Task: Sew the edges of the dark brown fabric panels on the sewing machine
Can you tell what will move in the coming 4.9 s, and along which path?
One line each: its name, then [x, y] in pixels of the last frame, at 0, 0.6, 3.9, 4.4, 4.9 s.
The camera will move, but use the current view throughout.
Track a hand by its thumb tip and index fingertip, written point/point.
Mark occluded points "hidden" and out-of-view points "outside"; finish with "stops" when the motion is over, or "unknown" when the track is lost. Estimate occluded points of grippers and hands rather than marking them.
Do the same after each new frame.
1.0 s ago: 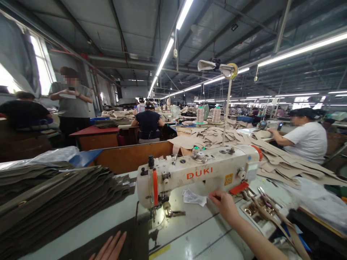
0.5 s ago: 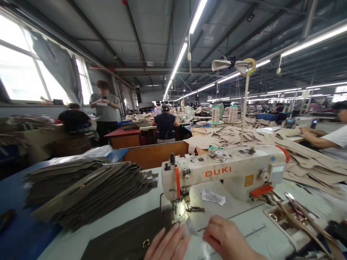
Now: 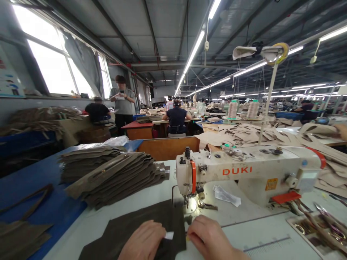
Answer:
dark brown fabric panel: [136, 230] [137, 228] [152, 207] [152, 205] [150, 206]
small white label: [169, 235] [177, 225] [167, 208] stops
left hand: [160, 233]/[168, 231] [164, 230]/[177, 228] [182, 222]/[188, 211] unknown
right hand: [187, 234]/[188, 241] [181, 258]/[180, 250] [191, 214]/[190, 216] stops

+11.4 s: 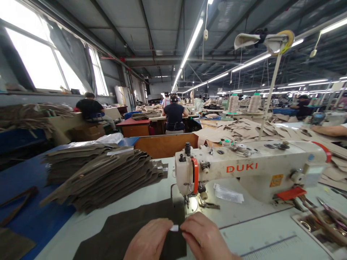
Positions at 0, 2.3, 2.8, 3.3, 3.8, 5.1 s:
dark brown fabric panel: [130, 230] [137, 224] [142, 216] [145, 220] [145, 217] [145, 210]
small white label: [173, 228] [162, 221] [166, 211] [165, 232] [166, 217] [167, 208]
right hand: [186, 232]/[179, 235] [189, 226]/[188, 226] [191, 216]/[189, 216] [189, 224]/[189, 224] [192, 215]/[191, 216] [192, 217]/[190, 216]

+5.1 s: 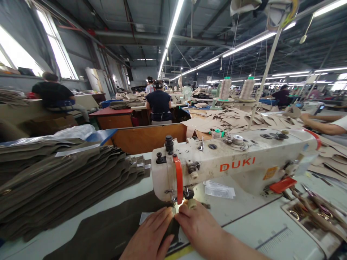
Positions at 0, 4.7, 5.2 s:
dark brown fabric panel: [114, 227] [18, 182] [18, 182]
right hand: [178, 224]/[176, 223] [228, 192]/[226, 198] [225, 197]/[223, 203]

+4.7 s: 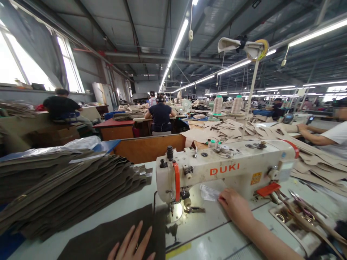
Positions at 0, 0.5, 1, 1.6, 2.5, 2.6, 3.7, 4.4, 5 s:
dark brown fabric panel: hidden hidden [98, 250] [98, 253] [100, 249] [101, 249] [102, 251] [111, 237] [117, 232]
small white label: [214, 194] [208, 195] [151, 254] [159, 238] [164, 232] [164, 232] [138, 240] [145, 225] [148, 222]
right hand: [222, 197]/[221, 203] [218, 201]/[217, 206] [168, 249]/[162, 253] outside outside outside [169, 241]/[168, 238] [175, 224]/[172, 224] [177, 222]/[176, 224]

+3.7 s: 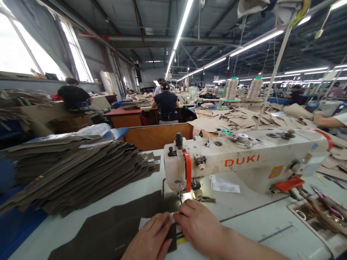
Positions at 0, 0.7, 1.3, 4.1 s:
dark brown fabric panel: [114, 231] [122, 219] [127, 215] [50, 164]
small white label: [147, 223] [154, 210] [157, 207] hidden
left hand: [166, 238]/[173, 220] [176, 221]/[180, 207] [178, 218]/[183, 204] [47, 183]/[46, 171]
right hand: [178, 226]/[177, 224] [184, 211]/[181, 211] [185, 209]/[185, 210] unknown

